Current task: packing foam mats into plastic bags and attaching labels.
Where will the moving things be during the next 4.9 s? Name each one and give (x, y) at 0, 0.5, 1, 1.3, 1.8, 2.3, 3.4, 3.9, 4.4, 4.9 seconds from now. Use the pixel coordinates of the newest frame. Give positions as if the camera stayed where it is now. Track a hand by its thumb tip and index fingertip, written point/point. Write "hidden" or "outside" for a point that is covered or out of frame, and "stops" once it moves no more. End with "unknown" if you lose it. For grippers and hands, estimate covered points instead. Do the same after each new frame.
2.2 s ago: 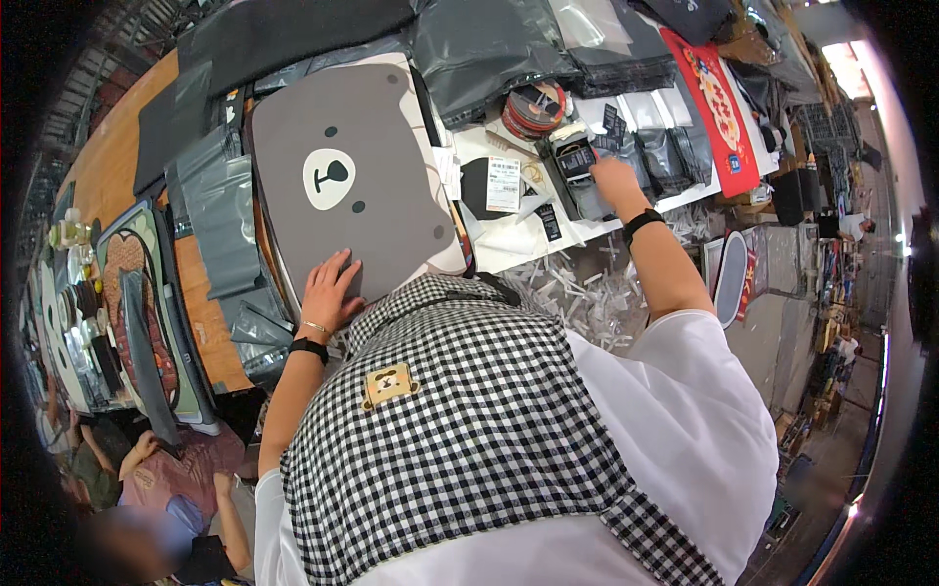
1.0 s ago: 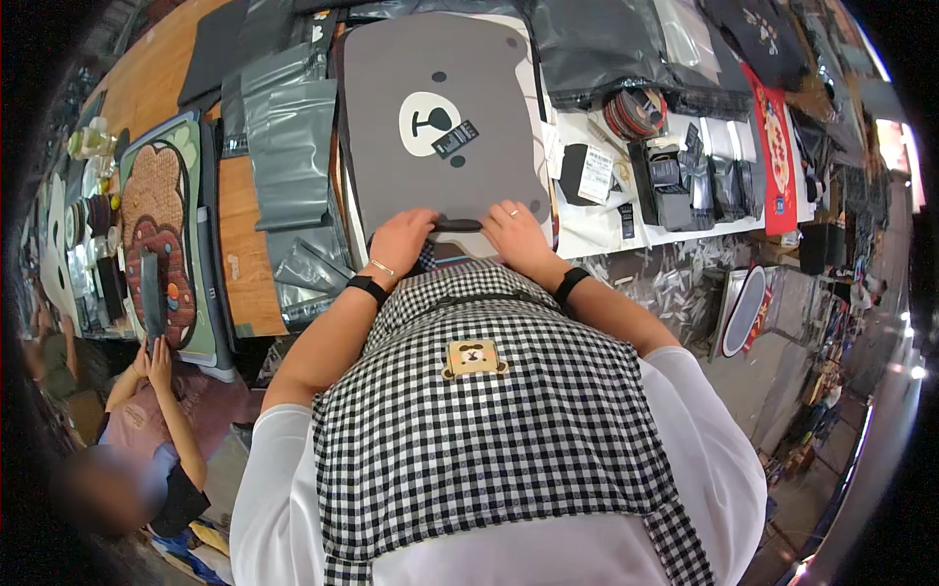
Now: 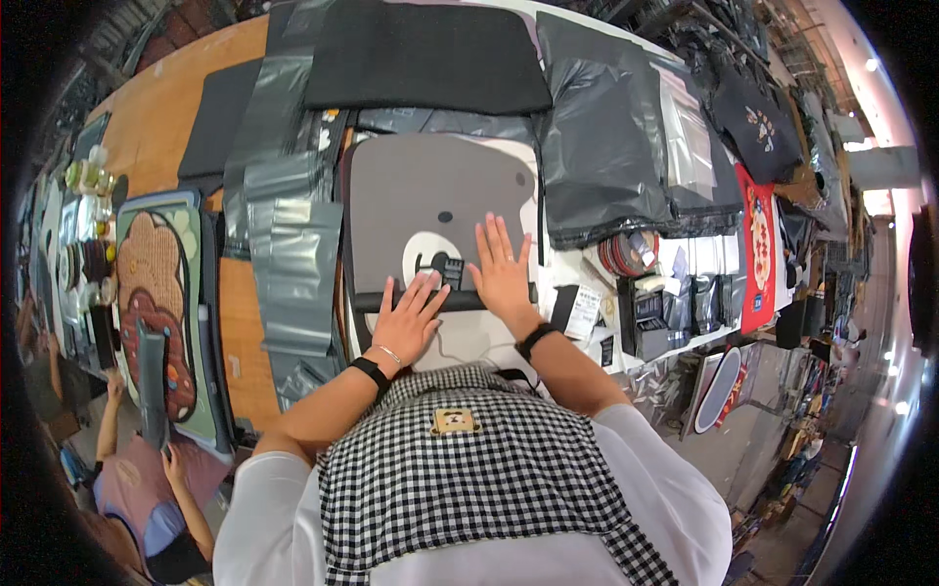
gray bear-face foam mat: (443, 234) (448, 184) (475, 279) (461, 317) (457, 313) (421, 317) (436, 326) (431, 326) (458, 322) (457, 318)
clear plastic wrap sheet: hidden hidden hidden hidden (726, 264) (712, 254) (709, 254) (695, 251) (783, 280) (763, 211)
left hand: (438, 318)/(449, 283) (432, 212)/(436, 181) (433, 318)/(436, 283) (433, 355)/(438, 322) (422, 353)/(422, 321) (389, 365)/(382, 315) (399, 328)/(398, 311) (393, 345)/(393, 311) (419, 367)/(412, 315) (440, 345)/(435, 305)
right hand: (471, 271)/(482, 231) (448, 192)/(461, 155) (495, 306)/(498, 273) (507, 346)/(507, 315) (671, 267)/(668, 268) (715, 269)/(714, 267) (722, 263)/(723, 264) (712, 252)/(714, 260) (795, 291)/(789, 292) (717, 164)/(710, 148)

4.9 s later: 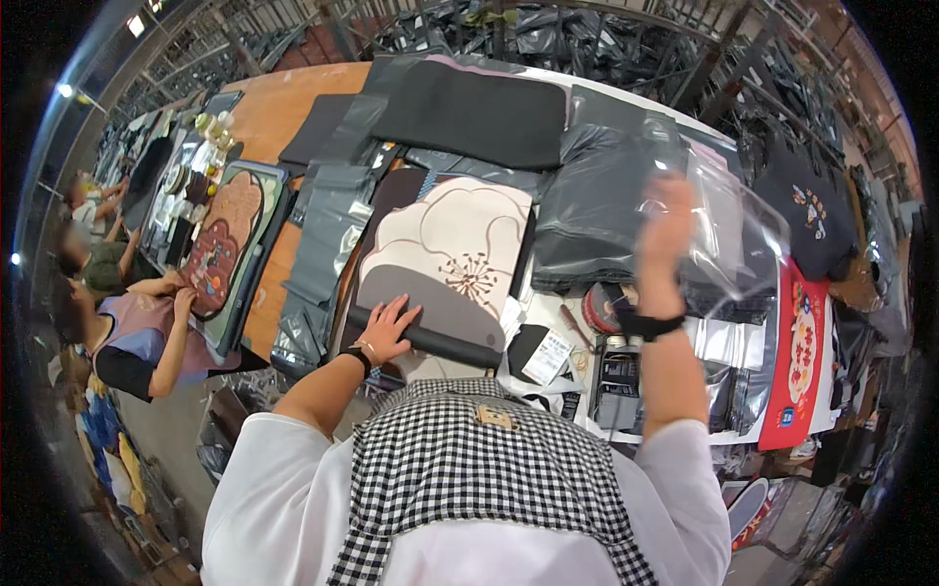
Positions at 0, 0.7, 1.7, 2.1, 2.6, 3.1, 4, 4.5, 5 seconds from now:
gray bear-face foam mat: (430, 325) (433, 325) (432, 316) (427, 315) (426, 322) (427, 317) (439, 281) (436, 290) (437, 277)
clear plastic wrap sheet: (719, 234) (433, 273) (399, 230) (425, 220) (428, 240) (422, 246) (429, 234) (423, 257) (412, 270)
left hand: (408, 343)/(414, 307) (397, 300)/(390, 273) (383, 304)/(383, 259) (377, 293)/(369, 248) (394, 332)/(400, 320) (402, 282)/(409, 273) (415, 302)/(425, 269) (422, 256)/(423, 231) (398, 298)/(401, 281)
right hand: (665, 191)/(661, 177) (406, 326)/(401, 309) (457, 178)/(461, 165) (477, 273)/(480, 240) (474, 305)/(483, 272) (449, 349)/(463, 314) (455, 303)/(457, 272) (452, 326)/(448, 280) (462, 307)/(464, 274)

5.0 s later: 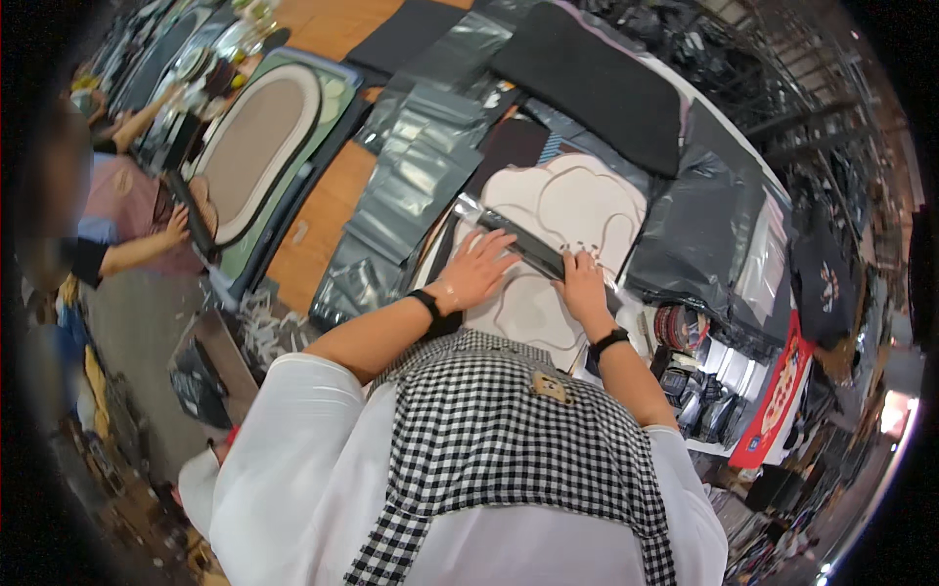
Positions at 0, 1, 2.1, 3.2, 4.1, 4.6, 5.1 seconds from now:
gray bear-face foam mat: (540, 255) (529, 308) (576, 298) (545, 332) hidden hidden hidden
clear plastic wrap sheet: (534, 251) (524, 300) (575, 289) (545, 332) hidden hidden hidden
gray plastic mailer bag: (399, 198) (394, 215) (428, 208) (486, 227) (536, 233) (543, 231) (527, 259)
left hand: (498, 271)/(506, 253) (346, 316)/(347, 309) (474, 285)/(480, 271) (515, 303)/(514, 286) (500, 320)/(494, 312) (506, 321)/(497, 314) (476, 345)/(472, 348)
right hand: (551, 289)/(563, 255) (542, 353)/(561, 330) (573, 349)/(592, 329) (559, 291)/(559, 275) (532, 339)/(541, 338) (521, 337)/(523, 330) (526, 364)/(534, 370)

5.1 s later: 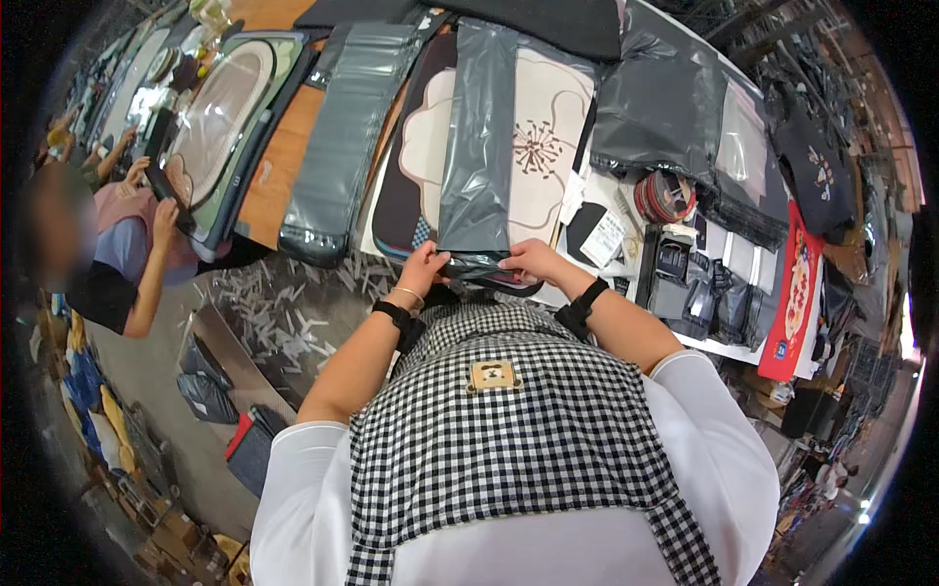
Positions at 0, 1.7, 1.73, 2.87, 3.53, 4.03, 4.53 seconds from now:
white shipping label: (603, 240) (603, 240) (603, 240) (608, 243) (609, 238) (513, 159) (489, 146)
left hand: (448, 255)/(444, 260) (437, 244)/(449, 244) (438, 242)/(448, 243) (476, 225)/(482, 191) (519, 236)/(527, 200) (510, 194)/(512, 172) (505, 194)/(504, 160)
right hand: (502, 266)/(514, 273) (486, 286)/(479, 252) (484, 283)/(480, 251) (592, 265)/(595, 244) (591, 253)/(592, 249) (534, 215)/(534, 206) (520, 198)/(520, 197)

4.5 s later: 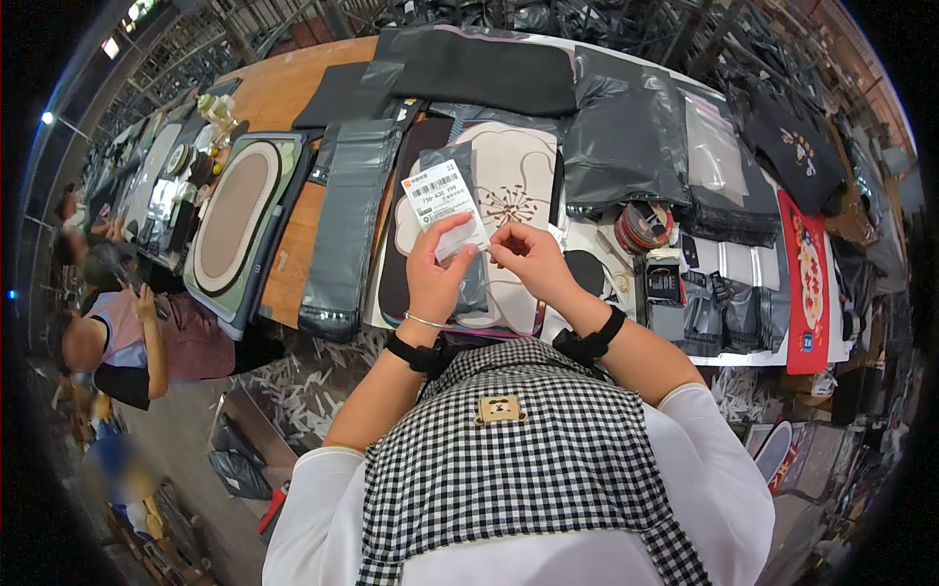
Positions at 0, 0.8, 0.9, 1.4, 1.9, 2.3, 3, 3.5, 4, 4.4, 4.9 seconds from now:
gray plastic mailer bag: (455, 242) (455, 242) (455, 242) (456, 221) (424, 341) hidden hidden hidden hidden hidden hidden
white shipping label: (445, 208) (413, 222) (403, 193) (450, 221) (415, 346) hidden hidden hidden hidden hidden hidden
white label backing paper: hidden (583, 307) (620, 343) hidden hidden hidden hidden hidden hidden hidden hidden
left hand: (474, 248)/(468, 219) (396, 235)/(398, 225) (410, 225)/(401, 206) (481, 252)/(470, 211) (390, 347)/(379, 318) (392, 372)/(383, 353) (499, 512)/(497, 506) (563, 562)/(565, 557) outside/(523, 584) outside outside
right hand: (491, 250)/(491, 250) (597, 333)/(601, 328) (622, 352)/(625, 351) (563, 294)/(554, 281) (484, 308)/(474, 302) (536, 55)/(538, 25) (435, 431)/(423, 427) (396, 497)/(394, 490) outside unknown

